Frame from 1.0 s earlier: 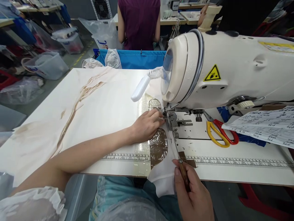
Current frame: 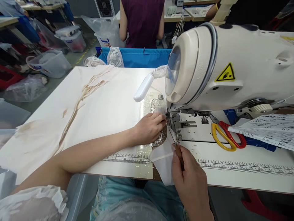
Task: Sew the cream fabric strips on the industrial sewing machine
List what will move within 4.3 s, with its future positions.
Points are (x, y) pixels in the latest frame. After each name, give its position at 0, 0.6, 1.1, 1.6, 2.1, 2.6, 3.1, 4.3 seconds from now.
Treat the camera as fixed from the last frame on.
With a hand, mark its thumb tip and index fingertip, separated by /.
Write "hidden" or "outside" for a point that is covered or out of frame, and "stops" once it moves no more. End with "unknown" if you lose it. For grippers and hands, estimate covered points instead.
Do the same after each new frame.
wooden-handled awl: (177, 149) (179, 150) (179, 150) (177, 141) (176, 140) (177, 140) (176, 139) (182, 171)
cream fabric piece: (164, 155) (163, 153) (165, 146) (164, 142) (164, 143) (164, 142) (164, 142) (166, 158)
left hand: (161, 129)/(166, 123) (165, 130)/(163, 128) (164, 121)/(165, 122) (165, 119)/(166, 122) (164, 119)/(166, 123) (165, 119)/(166, 122) (163, 120)/(166, 120) (166, 132)/(169, 128)
right hand: (178, 154)/(173, 147) (170, 154)/(172, 144) (174, 153)/(177, 140) (180, 146)/(178, 137) (179, 145)/(177, 137) (180, 145)/(178, 136) (179, 144)/(177, 135) (182, 179)/(181, 170)

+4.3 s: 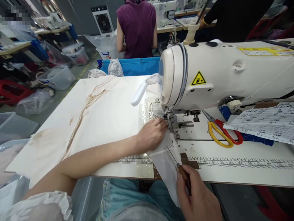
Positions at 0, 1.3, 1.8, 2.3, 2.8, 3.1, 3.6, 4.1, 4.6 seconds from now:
wooden-handled awl: (180, 168) (173, 152) (172, 149) (169, 142) (171, 148) (188, 157) (195, 159) (195, 158) (177, 160)
cream fabric piece: (165, 157) (167, 151) (166, 145) (163, 139) (163, 135) (162, 128) (157, 119) (155, 115) (154, 112)
left hand: (164, 132)/(167, 129) (164, 139)/(168, 127) (165, 143)/(168, 130) (162, 134)/(165, 123) (164, 138)/(165, 130) (165, 139)/(167, 129) (165, 143)/(167, 131) (166, 144)/(167, 132) (164, 136)/(164, 128)
right hand: (180, 175)/(179, 167) (177, 159)/(174, 153) (177, 154)/(172, 150) (172, 146)/(169, 143) (170, 154)/(168, 152) (184, 160)/(182, 158) (189, 161)/(190, 160) (189, 161)/(194, 152) (172, 157)/(168, 150)

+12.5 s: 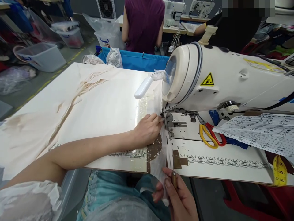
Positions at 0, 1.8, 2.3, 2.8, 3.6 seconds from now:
wooden-handled awl: (174, 176) hidden hidden hidden (169, 133)
cream fabric piece: (162, 157) (164, 139) (157, 103) (164, 143) (160, 133)
left hand: (158, 128)/(160, 124) (161, 132)/(158, 132) (162, 120)/(162, 123) (159, 120)/(158, 120) (162, 119)/(160, 120)

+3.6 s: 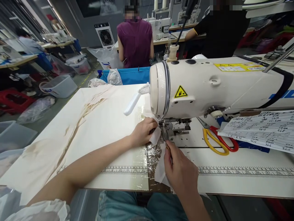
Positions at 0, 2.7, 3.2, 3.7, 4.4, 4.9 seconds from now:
wooden-handled awl: (166, 144) hidden (183, 185) (175, 170) (170, 157) (152, 160)
cream fabric piece: (158, 144) (168, 182) (166, 178) (162, 169) (159, 163) (147, 163)
left hand: (159, 130)/(158, 130) (155, 138)/(161, 133) (154, 136)/(161, 133) (154, 137)/(160, 134) (155, 139)/(159, 132) (160, 134)/(157, 134)

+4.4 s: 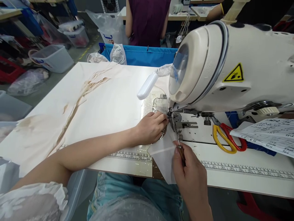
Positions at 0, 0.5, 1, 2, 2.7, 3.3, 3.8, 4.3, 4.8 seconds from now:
wooden-handled awl: (180, 149) (167, 152) (184, 145) (178, 139) (177, 136) (177, 135) (177, 137) (181, 175) (179, 171)
cream fabric piece: (165, 153) (154, 153) (166, 143) (163, 139) (164, 138) (164, 137) (164, 140) (166, 159) (167, 158)
left hand: (163, 129)/(167, 122) (168, 124)/(164, 124) (168, 117)/(165, 120) (168, 117)/(166, 120) (167, 117)/(167, 118) (168, 117)/(166, 120) (165, 122)/(168, 125) (168, 130)/(170, 126) (164, 133)/(170, 124)
right hand: (177, 150)/(173, 144) (163, 154)/(156, 142) (183, 148)/(181, 140) (179, 141)/(176, 134) (180, 139)/(177, 132) (179, 138)/(176, 132) (180, 141)/(179, 134) (180, 185)/(176, 171) (181, 180)/(177, 164)

